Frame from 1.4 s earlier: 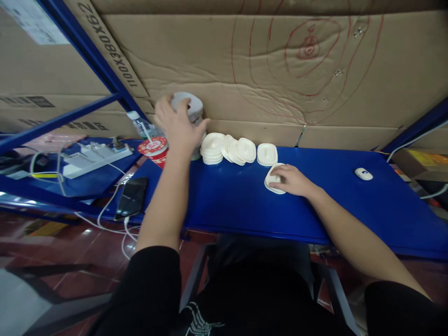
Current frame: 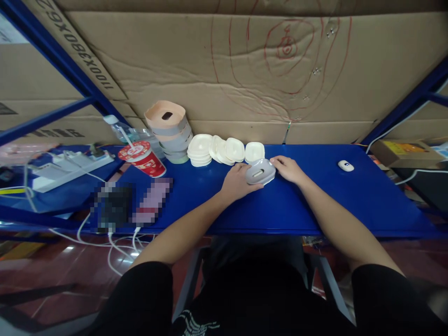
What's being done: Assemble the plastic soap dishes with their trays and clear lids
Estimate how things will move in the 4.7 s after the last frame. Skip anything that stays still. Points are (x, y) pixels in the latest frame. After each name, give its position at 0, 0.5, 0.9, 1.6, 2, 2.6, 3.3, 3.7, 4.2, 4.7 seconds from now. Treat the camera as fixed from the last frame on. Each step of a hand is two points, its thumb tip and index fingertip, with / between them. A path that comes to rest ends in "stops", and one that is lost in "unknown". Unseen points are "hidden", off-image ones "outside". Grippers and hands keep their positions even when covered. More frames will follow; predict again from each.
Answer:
gray slotted soap tray: (260, 173) (260, 177) (257, 176) (252, 179) stops
clear plastic lid: hidden hidden hidden hidden hidden hidden (146, 134) (137, 134) (122, 127) (227, 175)
red paper cup with straw: (143, 159) (143, 159) (143, 159) (137, 157) (117, 164) (105, 164) stops
left hand: (261, 186)/(253, 167) (258, 191)/(257, 169) (252, 190)/(254, 173) (175, 161)/(173, 160) (164, 158)/(153, 159) (156, 141)/(143, 131) (148, 135)/(144, 132) (141, 134)/(133, 128) (126, 147)/(119, 151) (219, 157)/(216, 165)
right hand: (271, 159)/(269, 162) (270, 171)/(274, 174) (268, 172)/(276, 177) (267, 172)/(276, 176) (267, 171)/(276, 176) (265, 173)/(275, 178) (264, 176)/(277, 181) (261, 177)/(275, 183) (259, 178)/(270, 185) (250, 163)/(249, 168)

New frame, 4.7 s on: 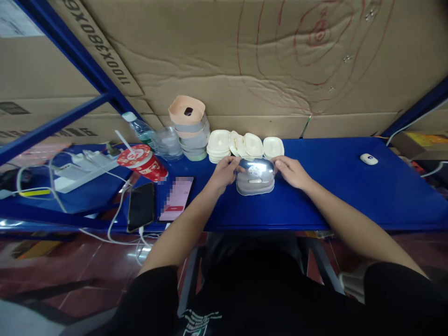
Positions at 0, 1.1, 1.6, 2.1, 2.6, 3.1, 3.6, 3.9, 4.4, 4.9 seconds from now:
gray slotted soap tray: (255, 184) (256, 184) (255, 184) (287, 165) (315, 149) (323, 151) stops
clear plastic lid: (255, 172) (255, 178) (255, 179) (288, 160) (314, 145) (323, 147) stops
clear plastic lid: hidden hidden hidden hidden hidden hidden (219, 124) (256, 155) (260, 170) (264, 169)
cream soap dish base: (273, 147) (273, 147) (273, 147) (273, 147) (273, 147) (273, 147) (271, 148) (280, 157) (259, 178) (260, 178)
left hand: (241, 154)/(237, 162) (242, 169)/(239, 175) (241, 168)/(239, 175) (246, 171)/(240, 173) (199, 144)/(199, 141) (171, 136)/(172, 131) (210, 131)/(204, 126) (243, 147)/(243, 145) (245, 157)/(247, 161) (248, 158)/(250, 162)
right hand: (274, 159)/(270, 163) (266, 170)/(263, 168) (262, 188)/(254, 168) unknown

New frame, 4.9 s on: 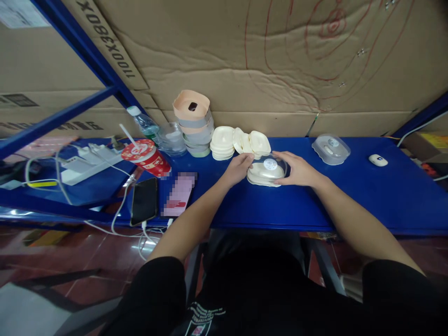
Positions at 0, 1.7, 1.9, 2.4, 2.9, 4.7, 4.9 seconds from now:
pink slotted soap tray: (192, 105) (175, 57) (248, 106) (267, 168) (265, 173) (303, 157) (304, 158)
clear plastic lid: (268, 167) (287, 151) (287, 150) (287, 150) (287, 150) (304, 152) (307, 153)
left hand: (253, 155)/(254, 159) (198, 105)/(187, 108) (238, 132)/(236, 145) (253, 159)/(252, 166) (253, 163)/(247, 171) (256, 166)/(248, 168) (254, 163)/(249, 163)
right hand: (274, 183)/(270, 152) (285, 152)/(304, 127) (285, 150)/(299, 127) (278, 160)/(290, 179) (284, 154)/(294, 144) (301, 159)/(306, 145) (285, 163)/(285, 149)

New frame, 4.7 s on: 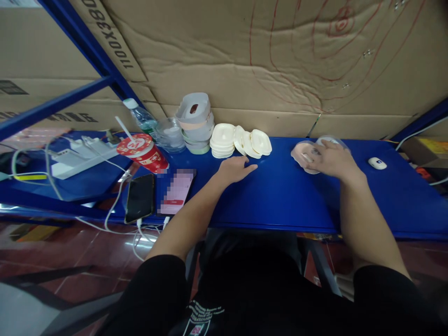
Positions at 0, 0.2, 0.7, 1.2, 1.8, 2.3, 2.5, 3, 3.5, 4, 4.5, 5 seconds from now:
gray slotted soap tray: (193, 108) (193, 108) (193, 107) (188, 101) (240, 122) (269, 152) (273, 166) (274, 170) (265, 175) stops
clear plastic lid: hidden hidden hidden hidden hidden hidden hidden hidden hidden (169, 129) (174, 92) (268, 157)
cream soap dish base: (261, 142) (261, 142) (261, 142) (260, 142) (279, 171) (272, 179) (272, 179) hidden hidden hidden hidden hidden
left hand: (256, 166)/(248, 167) (255, 162)/(249, 162) (211, 126)/(199, 114) (205, 120)/(200, 119) (239, 139)/(237, 137) (256, 157)/(256, 142) (260, 156)/(261, 147) (261, 165)/(261, 160) (204, 125)/(203, 121) (179, 134)/(176, 127) (188, 117)/(184, 119) (253, 145)/(257, 150)
right hand: (302, 160)/(307, 146) (286, 163)/(286, 149) (268, 173)/(265, 157) (266, 169)/(264, 155) (261, 177)/(258, 165) (282, 158)/(289, 137) (285, 160)/(292, 164) (281, 166)/(285, 166) (272, 171)/(275, 170) (272, 172)/(274, 171) (271, 169)/(274, 167) (283, 153)/(287, 161)

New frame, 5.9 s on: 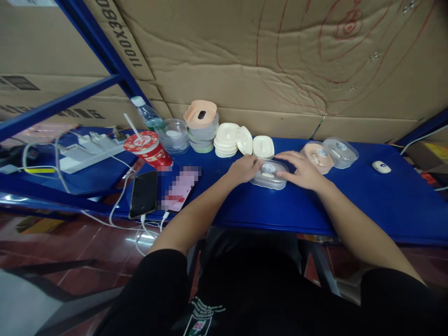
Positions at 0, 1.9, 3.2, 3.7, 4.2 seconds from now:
gray slotted soap tray: (269, 176) (300, 154) stops
pink slotted soap tray: (201, 114) hidden (261, 131) (268, 164) (263, 177)
clear plastic lid: (270, 171) (301, 150) stops
cream soap dish base: (263, 147) (261, 170) (260, 180) (260, 180) hidden
right hand: (277, 173)/(274, 163) (272, 181)/(269, 182) (282, 160)/(294, 133) (286, 154)/(293, 167) (272, 166)/(284, 175)

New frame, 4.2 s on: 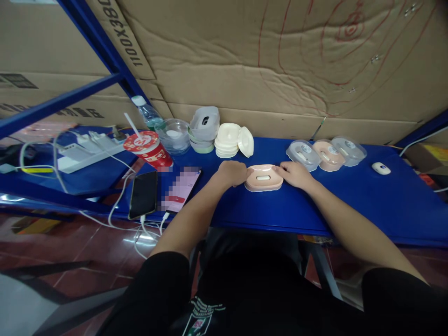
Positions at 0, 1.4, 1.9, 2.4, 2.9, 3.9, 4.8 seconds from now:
pink slotted soap tray: (264, 177) (263, 178) (263, 178) (263, 178) (263, 178) (263, 179) (281, 154)
clear plastic lid: hidden (178, 129) (221, 108) (270, 152) (267, 166) (264, 174) (282, 149)
left hand: (254, 170)/(242, 182) (179, 131)/(179, 128) (222, 127)/(221, 125) (261, 156)/(261, 147) (260, 160)/(254, 161) (257, 165)/(251, 168) (253, 158)/(248, 149)
right hand: (273, 167)/(284, 176) (273, 169)/(286, 177) (278, 161)/(282, 158) (284, 160)/(289, 155) (281, 157)/(288, 171) (272, 177)/(287, 180) (282, 160)/(289, 150)

